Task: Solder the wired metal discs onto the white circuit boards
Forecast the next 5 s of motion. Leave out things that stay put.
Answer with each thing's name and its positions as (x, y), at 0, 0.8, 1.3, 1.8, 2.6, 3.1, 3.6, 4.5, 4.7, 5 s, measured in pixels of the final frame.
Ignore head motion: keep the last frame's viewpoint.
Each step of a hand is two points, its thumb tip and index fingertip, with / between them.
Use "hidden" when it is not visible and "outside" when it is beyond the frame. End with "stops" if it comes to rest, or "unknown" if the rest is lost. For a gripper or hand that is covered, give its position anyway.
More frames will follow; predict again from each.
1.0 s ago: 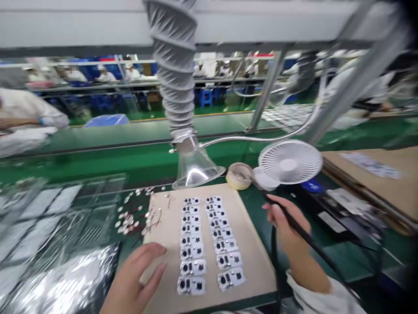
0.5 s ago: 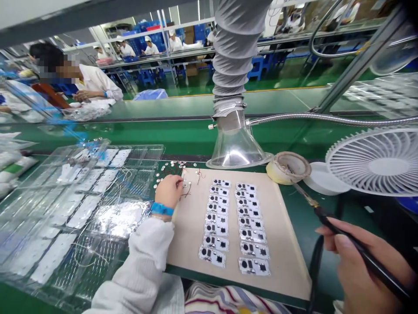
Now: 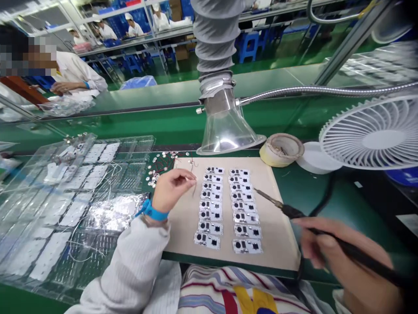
black soldering iron: hidden (289, 230) (285, 229) (284, 233) (280, 232) (276, 231) (297, 201) (252, 183) (257, 183) (262, 181)
wired metal disc: (195, 181) (243, 230) (242, 228) (241, 230) (241, 225) (233, 220) (205, 169) (201, 169) (203, 169) (211, 173)
left hand: (194, 181)/(192, 180) (234, 235)/(234, 226) (239, 234)/(236, 224) (236, 234)/(238, 233) (238, 228)/(239, 229) (228, 218)/(229, 223) (204, 167)/(203, 171) (200, 168)/(199, 171) (202, 170)/(202, 173) (208, 177)/(207, 180)

